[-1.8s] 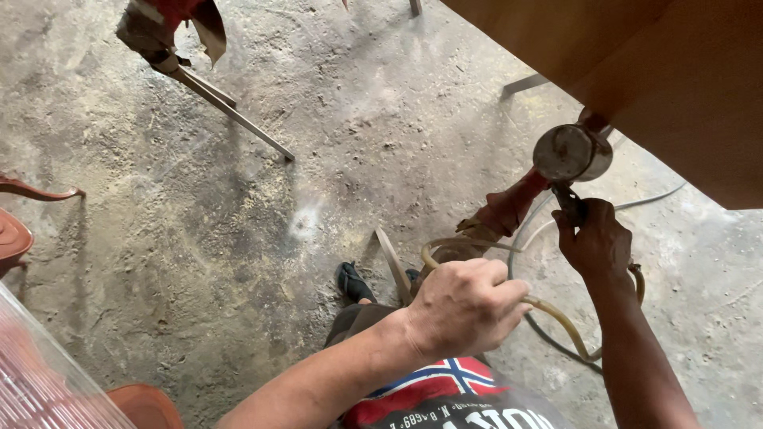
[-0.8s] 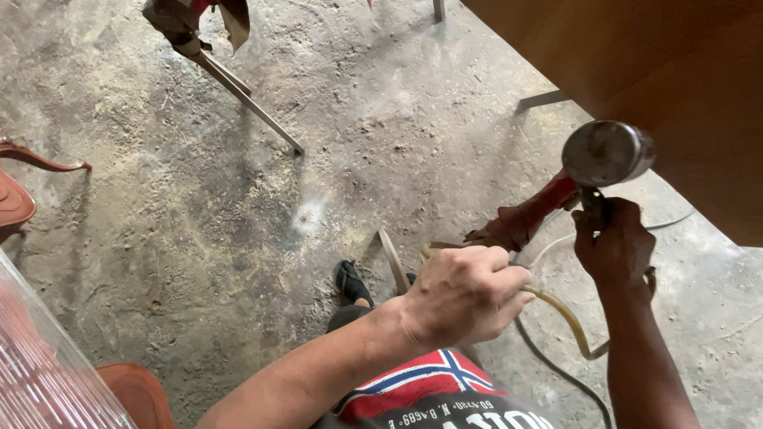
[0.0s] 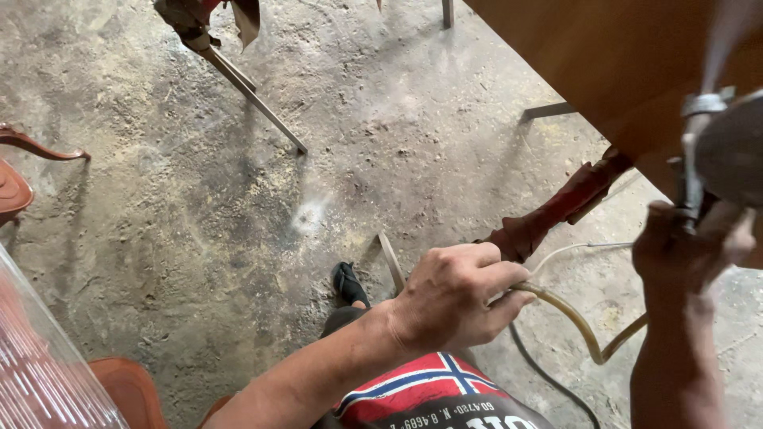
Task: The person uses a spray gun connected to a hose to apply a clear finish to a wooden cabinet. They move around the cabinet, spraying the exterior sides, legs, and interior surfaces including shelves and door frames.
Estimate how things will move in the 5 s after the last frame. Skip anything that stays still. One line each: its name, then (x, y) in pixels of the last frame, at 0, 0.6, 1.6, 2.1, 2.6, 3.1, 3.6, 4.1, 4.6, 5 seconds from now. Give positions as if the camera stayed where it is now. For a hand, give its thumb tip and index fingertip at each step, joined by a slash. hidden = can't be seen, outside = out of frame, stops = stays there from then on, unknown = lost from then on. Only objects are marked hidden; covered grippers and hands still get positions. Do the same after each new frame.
metal spray gun with paint cup: (711, 157) (565, 146) (446, 306) outside (168, 202) (363, 219) (580, 77) (497, 157) (516, 148) (567, 138)
long yellowish air hose: (568, 310) (506, 286) (247, 282) (264, 365) outside (170, 222) (339, 129) (376, 154) (369, 147) (369, 144)
left hand: (527, 301)/(520, 284) (458, 271)/(463, 256) (229, 215)/(241, 214) (228, 291)/(240, 287) outside (138, 171)/(146, 160) (311, 102)/(311, 99) (361, 139)/(360, 136) (358, 123)/(359, 121) (353, 124)/(355, 121)
right hand: (642, 196)/(673, 184) (554, 197)/(570, 181) (406, 340)/(447, 314) outside (138, 261)/(150, 246) (311, 241)/(345, 243) (528, 106)/(559, 107) (467, 176)/(492, 182) (479, 167)/(508, 175) (510, 161)/(530, 173)

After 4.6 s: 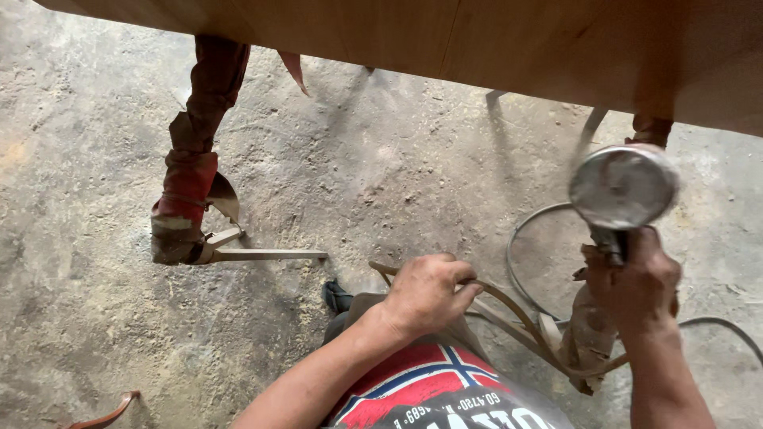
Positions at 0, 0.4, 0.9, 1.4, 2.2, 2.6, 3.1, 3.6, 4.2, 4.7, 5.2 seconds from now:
metal spray gun with paint cup: (618, 200) (709, 193) (540, 180) (679, 162) (549, 152) (648, 135) (502, 158) (586, 107) (491, 136) (533, 97) (520, 107)
long yellowish air hose: (510, 304) (514, 305) (510, 312) (519, 309) (500, 294) (502, 293) (492, 290) (491, 286) (468, 278) (467, 279) (457, 276)
left hand: (481, 287)/(473, 279) (481, 293)/(474, 285) (488, 305)/(475, 299) (487, 299)/(479, 291) (469, 286)/(462, 273) (464, 286)/(459, 275) (464, 287)/(456, 276) (458, 279)/(452, 268) (443, 275)/(436, 265) (441, 277)/(435, 265) (429, 269)/(422, 256)
right hand: (595, 238)/(624, 227) (657, 238)/(682, 237) (537, 222)/(560, 207) (630, 210)/(662, 179) (545, 205)/(563, 189) (602, 180)/(635, 153) (502, 198)/(520, 182) (561, 169)/(588, 144) (488, 183)/(505, 163) (524, 157)/(544, 140) (498, 168)/(522, 140)

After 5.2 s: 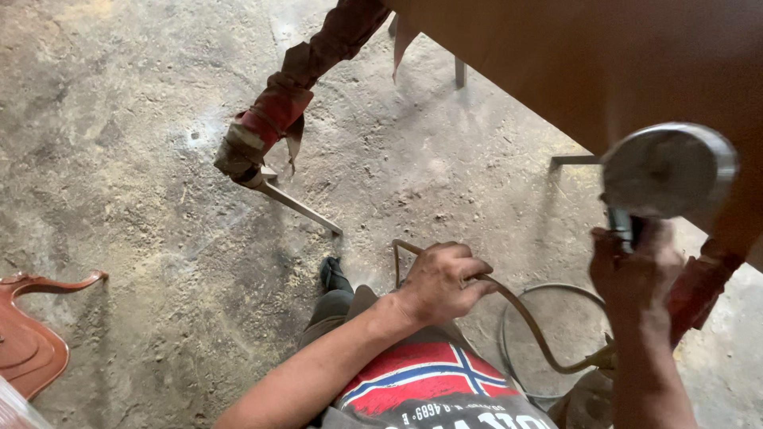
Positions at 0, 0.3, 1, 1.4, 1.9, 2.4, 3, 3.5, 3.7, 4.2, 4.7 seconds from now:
metal spray gun with paint cup: (650, 185) (546, 181) (658, 166) (529, 169) (567, 140) (585, 143) (492, 133) (578, 88) (517, 107) (469, 108) (548, 53)
long yellowish air hose: (521, 309) (506, 305) (429, 244) (420, 237) (425, 211) (415, 202) (412, 220) (406, 195) (402, 197) (399, 196) (390, 174)
left hand: (496, 291)/(490, 276) (479, 286)/(478, 279) (396, 215)/(399, 202) (394, 216)/(396, 211) (396, 185)/(400, 179) (386, 180)/(390, 171) (386, 197)/(393, 192) (376, 176)/(380, 170) (374, 177)/(377, 171) (373, 176)/(372, 174) (354, 155)/(358, 152)
right hand: (598, 229)/(633, 215) (536, 224)/(556, 217) (607, 213)/(630, 204) (499, 202)/(525, 192) (528, 179)/(559, 171) (542, 169)/(568, 168) (472, 177)/(492, 170) (521, 135)/(547, 122) (476, 146)/(501, 137) (456, 154)/(476, 149) (548, 88)/(540, 85)

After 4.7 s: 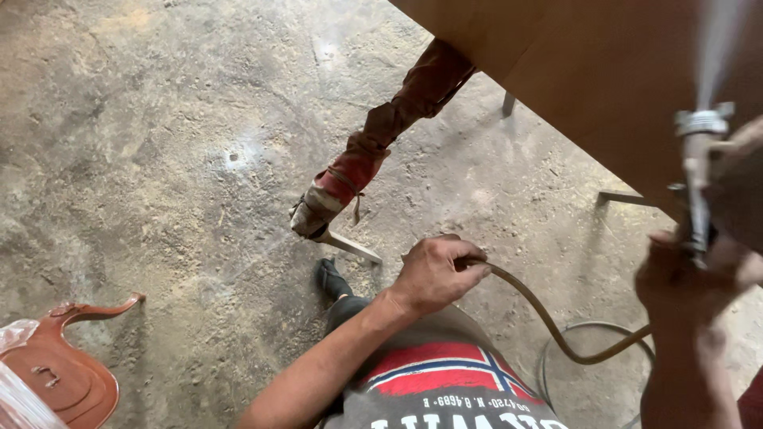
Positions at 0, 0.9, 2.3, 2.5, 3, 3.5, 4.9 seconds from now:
metal spray gun with paint cup: (715, 185) (646, 143) (572, 112) (510, 129) (546, 98) (521, 91) (431, 59)
long yellowish air hose: (528, 296) (508, 286) (359, 203) (388, 211) (406, 197) (399, 193) (372, 176)
left hand: (485, 269)/(484, 261) (466, 259)/(463, 251) (324, 169)/(321, 161) (359, 179)/(357, 175) (372, 164)/(368, 163) (365, 162)/(363, 159) (332, 151)/(330, 146)
right hand: (719, 227)/(695, 210) (626, 193)/(641, 186) (531, 167)/(554, 173) (479, 175)/(507, 171) (515, 153)/(539, 148) (486, 136)/(517, 120) (424, 113)/(448, 113)

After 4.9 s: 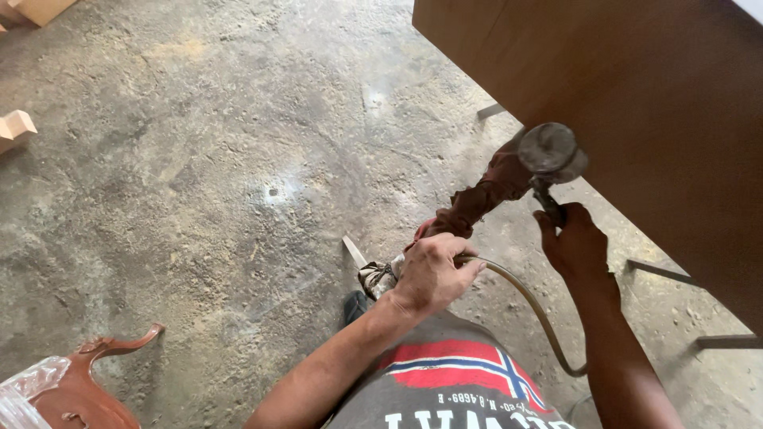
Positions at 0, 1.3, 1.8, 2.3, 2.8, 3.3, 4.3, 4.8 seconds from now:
metal spray gun with paint cup: (548, 164) (575, 110) (631, 78) (508, 118) (623, 21) (490, 65) (498, 8) outside
long yellowish air hose: (528, 294) (518, 274) (514, 266) (504, 260) (502, 228) (474, 220) (452, 199) (424, 182)
left hand: (483, 262)/(477, 255) (471, 248)/(466, 242) (463, 238)/(455, 233) (457, 236)/(454, 236) (443, 207)/(437, 197) (423, 200)/(417, 197) (398, 188)/(393, 184) (365, 181)/(361, 179)
right hand: (539, 213)/(558, 214) (558, 174)/(571, 178) (611, 139)/(620, 145) (500, 167)/(521, 152) (611, 83)/(622, 91) (479, 126)/(500, 131) (487, 75)/(503, 77) (430, 54)/(456, 60)

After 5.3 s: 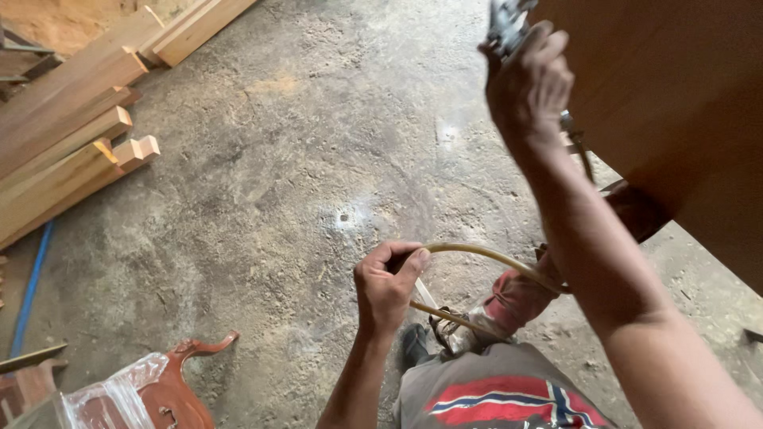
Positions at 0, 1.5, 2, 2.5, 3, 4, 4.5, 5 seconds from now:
metal spray gun with paint cup: (508, 21) outside outside outside hidden hidden outside hidden
long yellowish air hose: (489, 254) outside outside outside outside outside outside hidden
left hand: (423, 252)/(422, 251) outside outside outside outside outside outside outside
right hand: (488, 47)/(539, 34) outside outside outside unknown

